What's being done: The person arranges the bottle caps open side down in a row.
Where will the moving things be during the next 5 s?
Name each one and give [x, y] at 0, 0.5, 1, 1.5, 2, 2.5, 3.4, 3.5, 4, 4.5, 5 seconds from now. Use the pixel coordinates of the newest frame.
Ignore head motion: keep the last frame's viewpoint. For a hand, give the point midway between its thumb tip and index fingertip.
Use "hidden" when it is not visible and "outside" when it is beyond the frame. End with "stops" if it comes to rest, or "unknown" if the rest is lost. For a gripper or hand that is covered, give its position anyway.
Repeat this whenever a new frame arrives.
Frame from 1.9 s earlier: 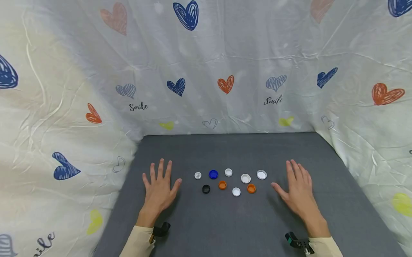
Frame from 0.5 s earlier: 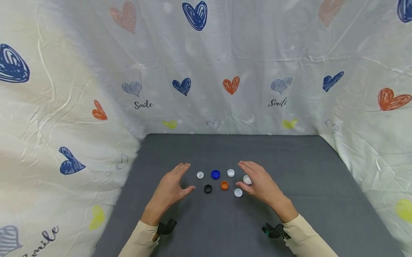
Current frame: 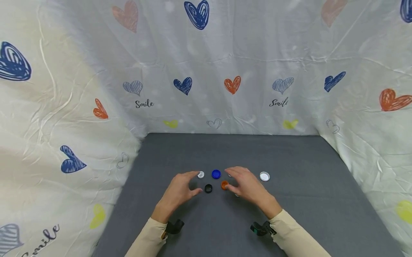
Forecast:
left hand: [199, 182] [201, 185] [204, 188] [204, 192] [204, 190] [208, 188] [210, 188] [210, 189] [210, 190] [209, 188] [210, 191]
right hand: [224, 179] [215, 183] [211, 189] [210, 189] [209, 189] [211, 188] [213, 188] [213, 188] [213, 188] [215, 188] [214, 191]

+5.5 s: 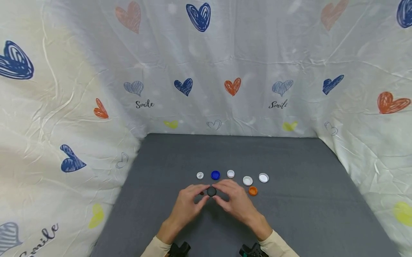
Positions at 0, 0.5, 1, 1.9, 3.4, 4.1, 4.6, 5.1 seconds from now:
black bottle cap: [211, 191] [200, 197] [196, 203] [195, 206] hidden hidden hidden hidden
left hand: [208, 192] [198, 198] [193, 204] [191, 204] [218, 184] [220, 187] stops
right hand: [211, 193] [200, 198] [196, 204] [195, 206] [227, 183] [225, 186] [224, 189] [222, 190]

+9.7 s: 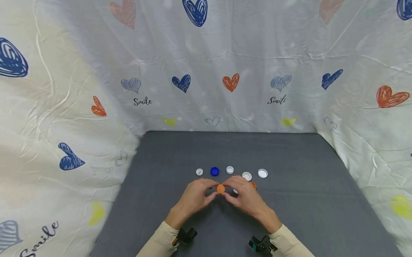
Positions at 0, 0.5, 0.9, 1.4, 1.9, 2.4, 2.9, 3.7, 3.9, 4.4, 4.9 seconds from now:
orange bottle cap: [221, 188] [216, 197] [213, 203] [211, 206] stops
left hand: [217, 190] [213, 199] [210, 204] [208, 207] [207, 208] [209, 200] [218, 190] [231, 187] [231, 188] stops
right hand: [220, 191] [215, 199] [213, 204] [210, 207] [210, 208] [217, 203] [237, 188] [241, 188] stops

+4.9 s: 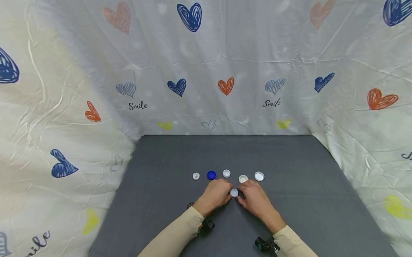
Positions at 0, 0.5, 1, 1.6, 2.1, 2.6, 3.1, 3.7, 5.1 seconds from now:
white bottle cap with green logo: [234, 193] [234, 193] [234, 193] [232, 191] [228, 191] [227, 190] [227, 189] [224, 186] [230, 192]
left hand: [229, 194] [228, 194] [228, 195] [227, 193] [225, 192] [224, 191] [223, 190] [221, 189] [227, 193]
right hand: [236, 193] [236, 194] [235, 194] [232, 193] [228, 193] [227, 192] [226, 191] [227, 189] [231, 194]

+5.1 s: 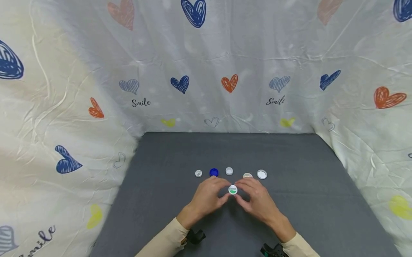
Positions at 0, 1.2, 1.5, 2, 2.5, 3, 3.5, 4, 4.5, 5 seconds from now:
white bottle cap with green logo: [233, 190] [227, 212] stops
left hand: [230, 191] [222, 212] [222, 213] [228, 195] [238, 188] [242, 188] [241, 191] [242, 192] [242, 191] [242, 188]
right hand: [234, 192] [228, 214] [227, 214] [243, 195] [255, 187] [255, 187] [252, 190] [248, 192] [247, 191] [244, 189]

